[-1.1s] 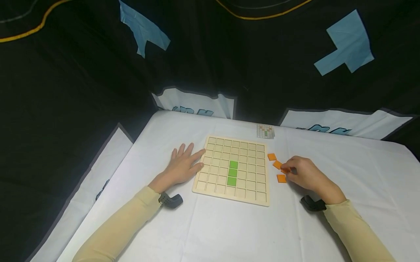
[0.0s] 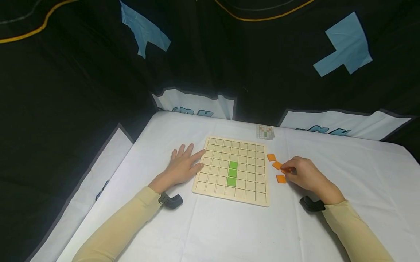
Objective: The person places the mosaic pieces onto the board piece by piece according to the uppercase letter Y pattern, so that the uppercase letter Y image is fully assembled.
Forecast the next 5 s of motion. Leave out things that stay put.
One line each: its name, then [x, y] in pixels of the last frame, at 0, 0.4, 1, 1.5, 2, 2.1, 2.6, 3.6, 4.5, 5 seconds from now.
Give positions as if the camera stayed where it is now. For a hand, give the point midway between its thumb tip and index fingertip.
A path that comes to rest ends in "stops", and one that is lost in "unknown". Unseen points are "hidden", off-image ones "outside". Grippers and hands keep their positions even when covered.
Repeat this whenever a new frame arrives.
orange square mosaic tile: [286, 170] [286, 170] [281, 163] [261, 156] [243, 155] [240, 154] [231, 155] [225, 155] stops
right hand: [275, 172] [275, 171] [268, 164] [250, 158] [233, 156] [231, 156] [222, 157] [217, 157] [217, 157] [225, 152]

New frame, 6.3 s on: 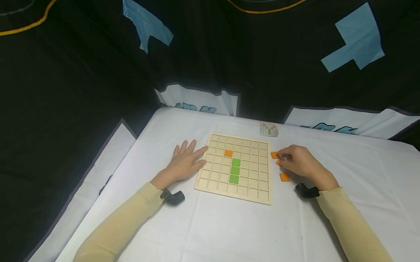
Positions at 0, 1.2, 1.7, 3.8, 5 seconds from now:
orange square mosaic tile: [280, 162] [280, 162] [280, 161] [276, 158] [239, 142]
right hand: [270, 158] [269, 163] [269, 164] [263, 160] [228, 147]

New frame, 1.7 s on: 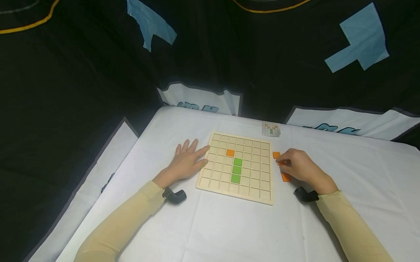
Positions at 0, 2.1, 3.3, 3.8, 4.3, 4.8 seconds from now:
orange square mosaic tile: [282, 162] [278, 158] [241, 142] [226, 141] [223, 142] [223, 142]
right hand: [271, 164] [265, 160] [230, 147] [219, 146] [214, 148] [214, 147]

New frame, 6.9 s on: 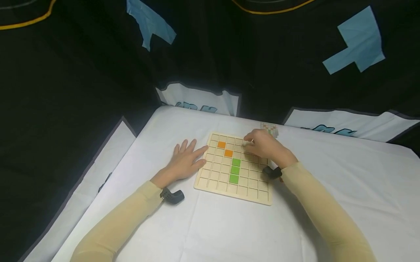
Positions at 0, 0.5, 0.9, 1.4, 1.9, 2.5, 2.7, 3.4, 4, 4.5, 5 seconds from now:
orange square mosaic tile: [274, 155] [274, 155] [274, 155] [274, 155] [274, 155] [275, 155] [275, 156] [275, 156] [273, 154] [264, 153] [253, 153]
right hand: [239, 145] [261, 147] [263, 151] [266, 153] [264, 155] [264, 156] [264, 156] [264, 156] [262, 155] [253, 153] [242, 152]

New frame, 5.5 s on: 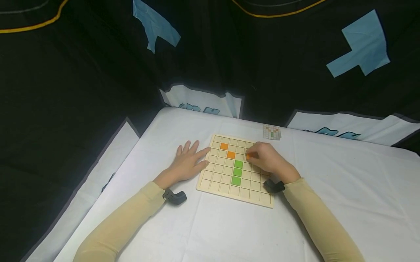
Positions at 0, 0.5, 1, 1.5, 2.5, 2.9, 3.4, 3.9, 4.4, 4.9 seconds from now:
right hand: [239, 155] [238, 157] [238, 157] [238, 157] [258, 159] [272, 165] [277, 172] [275, 176] stops

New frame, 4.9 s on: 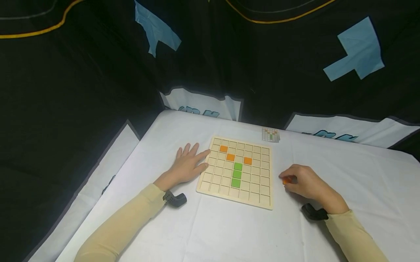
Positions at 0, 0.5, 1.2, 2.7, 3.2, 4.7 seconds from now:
orange square mosaic tile: [287, 180] [288, 181] [285, 179] [262, 156] [259, 154] hidden
right hand: [274, 180] [275, 181] [273, 179] [253, 160] [249, 158] unknown

